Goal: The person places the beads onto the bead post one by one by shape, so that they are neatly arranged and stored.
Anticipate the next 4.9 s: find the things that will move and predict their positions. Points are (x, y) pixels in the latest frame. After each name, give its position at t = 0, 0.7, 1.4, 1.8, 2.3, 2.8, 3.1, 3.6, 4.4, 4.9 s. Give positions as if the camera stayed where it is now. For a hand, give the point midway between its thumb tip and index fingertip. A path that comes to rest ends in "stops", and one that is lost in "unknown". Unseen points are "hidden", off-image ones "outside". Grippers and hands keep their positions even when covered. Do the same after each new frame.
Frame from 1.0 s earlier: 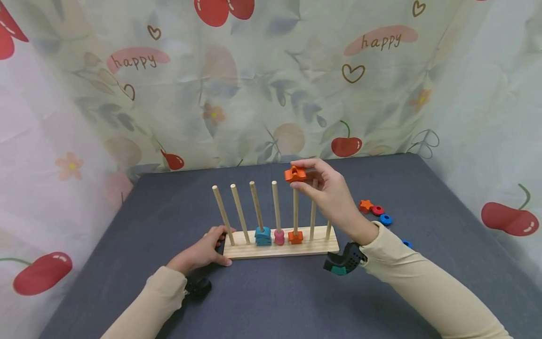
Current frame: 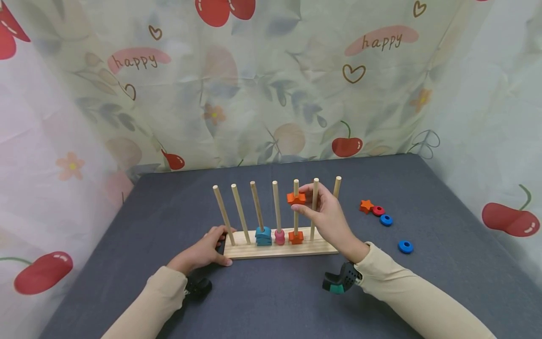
orange star bead: (296, 199) (296, 227) stops
orange star bead: (366, 205) (366, 205) (366, 205) (366, 205) (366, 205) (366, 205) (366, 205) (366, 205) (369, 196) (362, 181)
right hand: (295, 198) (295, 225) (294, 228) (299, 229) (318, 244) (353, 222) (362, 201) (360, 202) (361, 196) (354, 179)

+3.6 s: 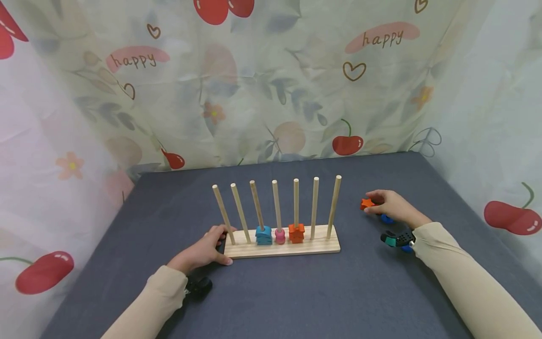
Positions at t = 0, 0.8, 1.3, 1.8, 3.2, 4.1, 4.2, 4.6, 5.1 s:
orange star bead: (367, 203) (369, 194) (362, 179) (354, 162) (303, 161) (295, 174) (295, 176) (295, 181) (296, 192)
right hand: (361, 201) (362, 195) (355, 177) (351, 163) (307, 161) (295, 170) (295, 172) (296, 177) (298, 188)

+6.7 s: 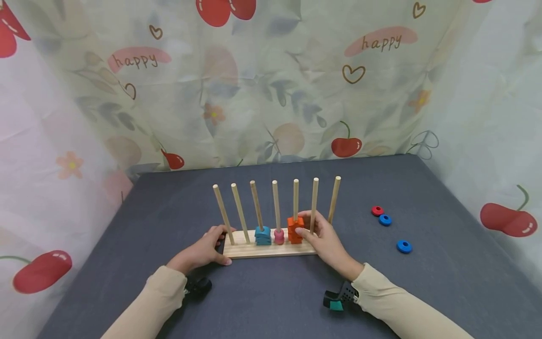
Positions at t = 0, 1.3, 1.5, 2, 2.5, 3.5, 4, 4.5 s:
blue round bead: (405, 247) (405, 247) (405, 247) (404, 247) (402, 240) (370, 188) (346, 171) (326, 172)
right hand: (295, 220) (360, 224) (379, 223) (392, 244) (390, 239) (363, 189) (344, 172) (323, 172)

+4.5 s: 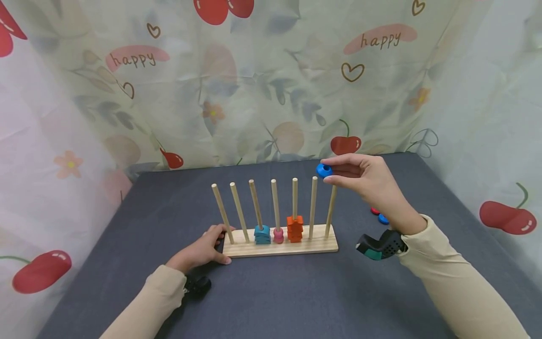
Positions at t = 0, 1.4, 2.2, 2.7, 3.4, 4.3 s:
blue round bead: (324, 170) (312, 210) (310, 235) stops
right hand: (322, 171) (312, 210) (309, 234) (309, 234) (350, 211) (376, 215)

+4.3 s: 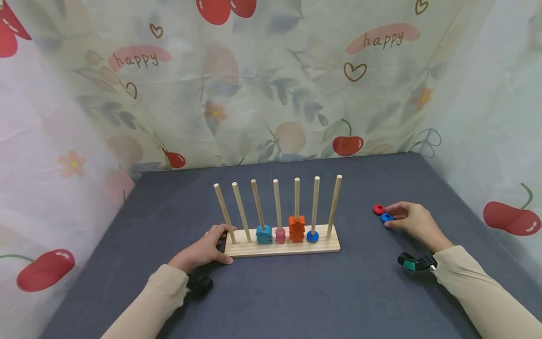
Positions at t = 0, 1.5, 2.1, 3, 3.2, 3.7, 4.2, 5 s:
blue round bead: (387, 218) (358, 158) (327, 170) (316, 187) (315, 198) (313, 231) stops
right hand: (378, 216) (355, 159) (324, 171) (313, 188) (314, 200) (310, 230) (309, 230) (342, 209)

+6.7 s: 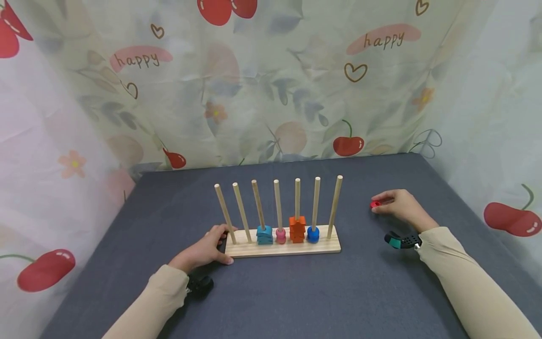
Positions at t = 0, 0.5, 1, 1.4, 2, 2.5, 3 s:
red round bead: (376, 203) (363, 183) (354, 165) (337, 165) (320, 172) (316, 190) (314, 226)
right hand: (367, 204) (355, 182) (348, 164) (335, 165) (317, 175) (314, 191) (312, 221)

